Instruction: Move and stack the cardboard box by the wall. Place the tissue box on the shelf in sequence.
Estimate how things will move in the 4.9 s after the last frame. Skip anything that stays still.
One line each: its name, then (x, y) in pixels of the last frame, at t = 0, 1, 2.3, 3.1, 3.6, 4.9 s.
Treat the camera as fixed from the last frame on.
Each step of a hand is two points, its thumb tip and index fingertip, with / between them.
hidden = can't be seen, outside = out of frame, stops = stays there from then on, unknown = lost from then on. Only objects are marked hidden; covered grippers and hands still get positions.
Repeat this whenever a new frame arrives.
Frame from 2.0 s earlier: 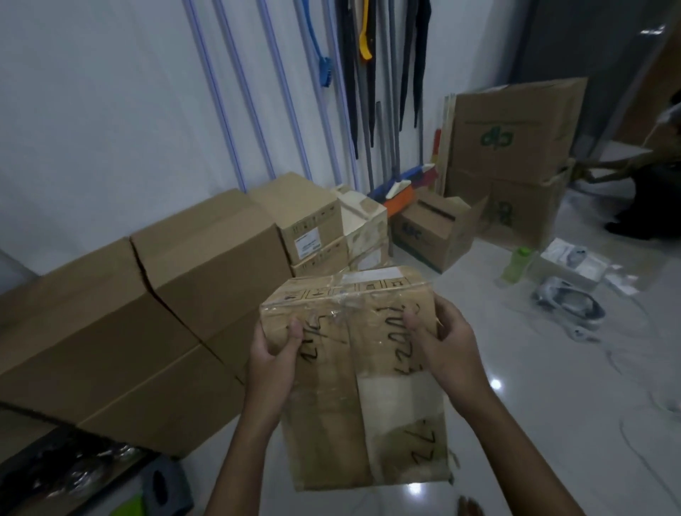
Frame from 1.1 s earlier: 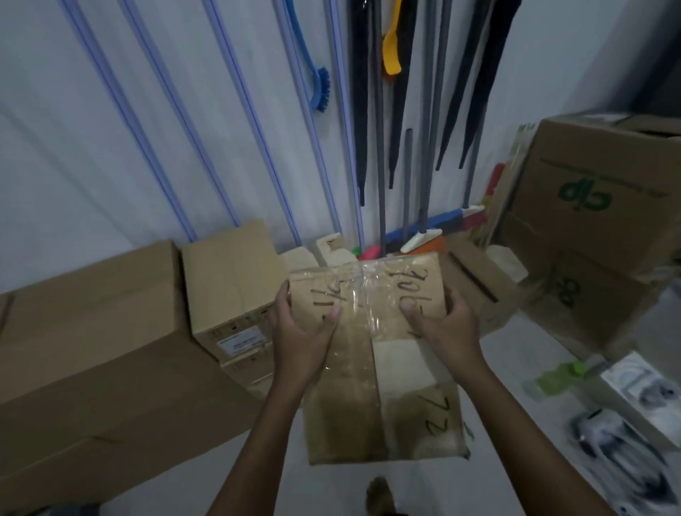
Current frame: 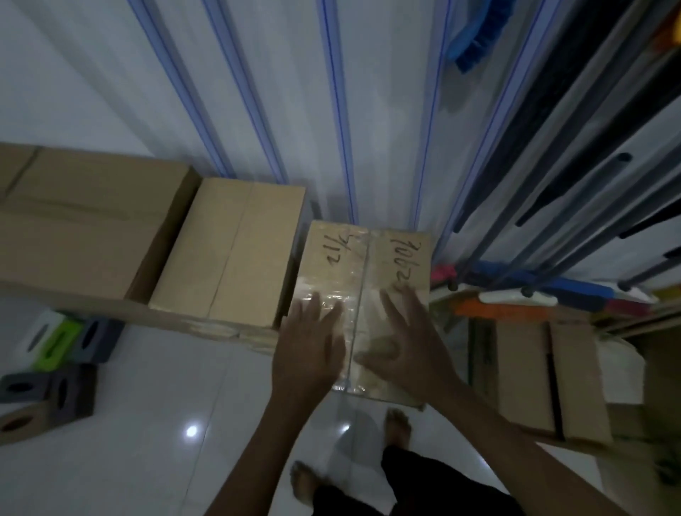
taped cardboard box with handwriting: (362, 309) (347, 281) hidden hidden hidden hidden
left hand: (338, 336)/(335, 304) (297, 327)/(294, 299) outside outside outside (38, 355)/(30, 345)
right hand: (357, 356)/(385, 290) (325, 323)/(344, 277) outside outside outside (38, 360)/(42, 342)

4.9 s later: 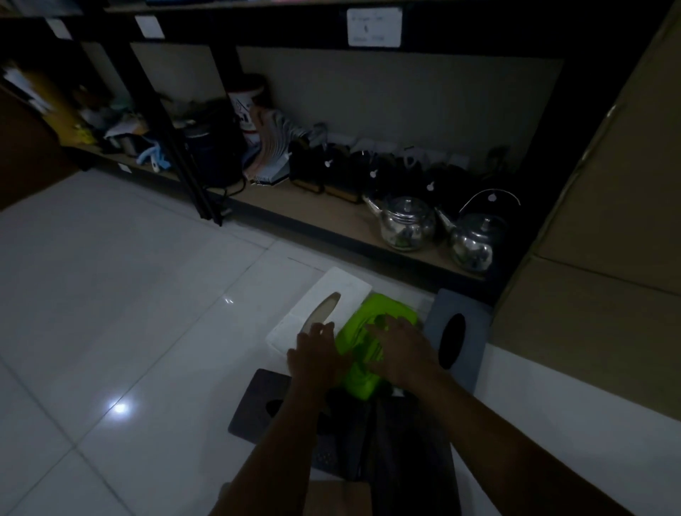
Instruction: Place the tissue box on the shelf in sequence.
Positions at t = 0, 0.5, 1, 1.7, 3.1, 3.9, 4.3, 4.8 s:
green tissue box: (372, 340) (375, 342) (370, 337) (322, 271) outside outside outside outside
left hand: (357, 349)/(330, 323) (365, 367)/(331, 354) (361, 338)/(341, 329) (282, 267)/(282, 265) outside outside outside (311, 152)/(291, 105)
right hand: (363, 362)/(367, 324) (360, 359)/(389, 321) (383, 350)/(373, 328) (330, 291)/(361, 250) outside outside outside (343, 170)/(353, 121)

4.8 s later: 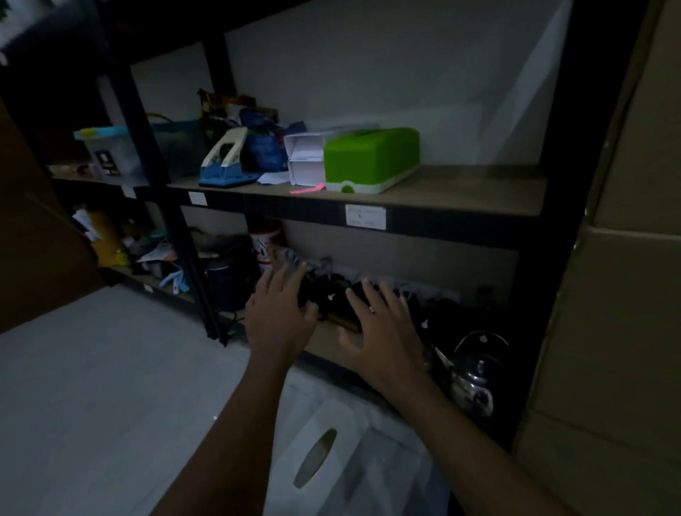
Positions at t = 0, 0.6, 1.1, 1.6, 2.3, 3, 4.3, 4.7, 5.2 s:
white woven tissue box: (316, 460) (316, 460) (316, 460) (318, 464) (280, 330) (298, 214) (418, 182) (424, 173) (439, 161)
left hand: (313, 304)/(299, 266) (318, 389)/(309, 357) (303, 435)/(286, 407) (309, 479)/(296, 453) (265, 351)/(259, 328) (279, 235)/(268, 213) (380, 177)/(376, 157) (457, 208)/(443, 149) (455, 175)/(438, 137)
right hand: (339, 326)/(349, 284) (341, 394)/(366, 358) (317, 434)/(346, 424) (313, 480)/(333, 482) (284, 349)/(305, 333) (271, 265)/(318, 214) (447, 189)/(465, 157) (468, 221)/(463, 204) (473, 228)/(480, 205)

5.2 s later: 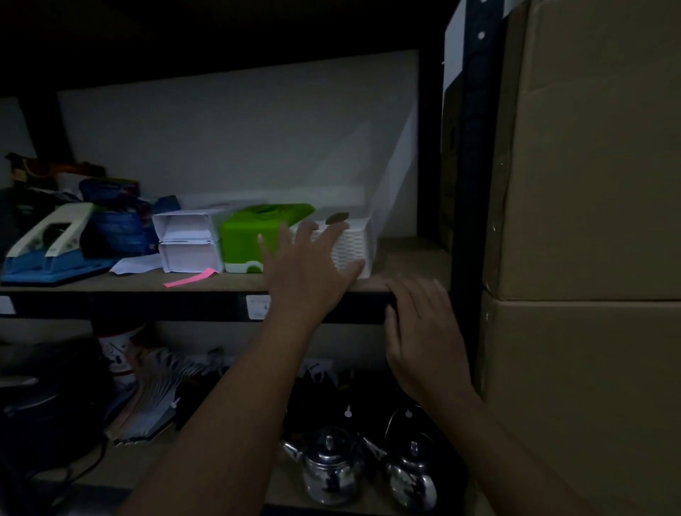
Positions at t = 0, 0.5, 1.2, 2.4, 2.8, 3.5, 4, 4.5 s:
blue-gray tissue box: outside outside outside outside outside (365, 277) (399, 252) (416, 247)
left hand: (365, 256)/(341, 218) (341, 311)/(321, 254) outside outside outside/(113, 478) (293, 266)/(292, 241) (363, 273)/(347, 218) (340, 317)/(324, 281)
right hand: (394, 310)/(393, 284) (373, 352)/(391, 288) outside outside outside (321, 405)/(348, 261) (393, 343)/(351, 254) (409, 312)/(387, 244)

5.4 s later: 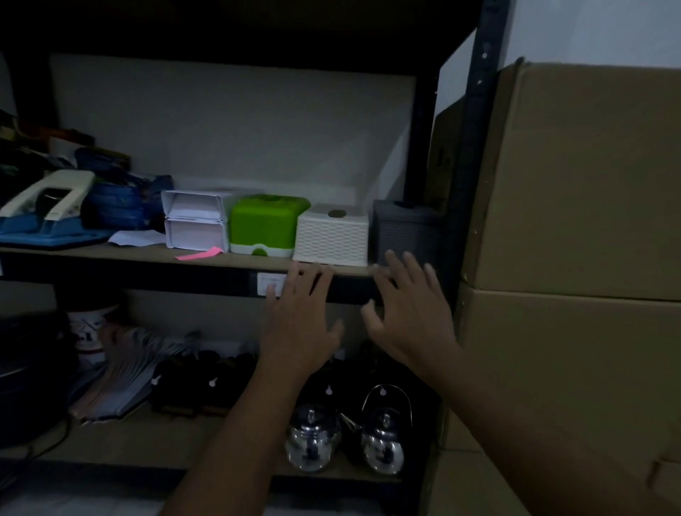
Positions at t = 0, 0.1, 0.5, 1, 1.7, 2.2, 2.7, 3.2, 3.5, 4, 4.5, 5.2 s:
dark brown tissue box: outside outside outside outside outside outside hidden (294, 108) (302, 147) (275, 146) (290, 149) hidden
left hand: (343, 317)/(328, 261) (344, 335)/(333, 277) outside/(368, 498) outside outside (306, 421)/(281, 402) (339, 395)/(275, 284) (333, 259)/(234, 189) (290, 215)/(237, 177) (300, 197)/(255, 151) (310, 184)/(254, 129) (270, 483)/(255, 427)
right hand: (365, 301)/(376, 265) (372, 331)/(377, 296) outside/(396, 479) outside outside (333, 479)/(353, 389) (311, 270)/(320, 261) (309, 163)/(290, 179) (327, 181)/(299, 195) (301, 222)/(290, 200) (318, 331)/(308, 273) (312, 506)/(313, 444)

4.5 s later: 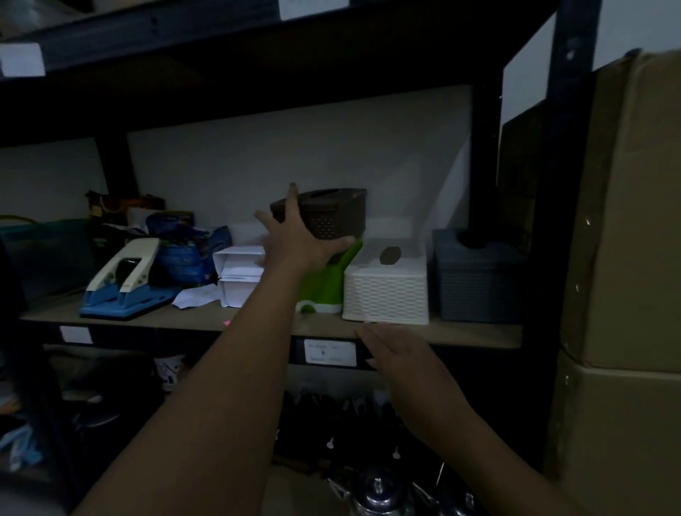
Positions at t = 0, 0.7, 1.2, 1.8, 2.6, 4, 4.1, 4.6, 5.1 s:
dark brown tissue box: (325, 215) hidden hidden hidden (313, 227) stops
dark charcoal tissue box: outside outside outside outside outside (398, 242) (396, 244) (411, 237) (403, 260)
left hand: (354, 236)/(292, 184) outside outside outside outside/(181, 501) (429, 256)/(341, 217) (429, 269)/(366, 221) (426, 268)/(369, 218) outside/(324, 434)
right hand: (377, 401)/(360, 334) outside outside outside (364, 457)/(386, 392) (431, 412)/(447, 348) (427, 413)/(444, 348) (434, 418)/(445, 350) outside/(389, 468)

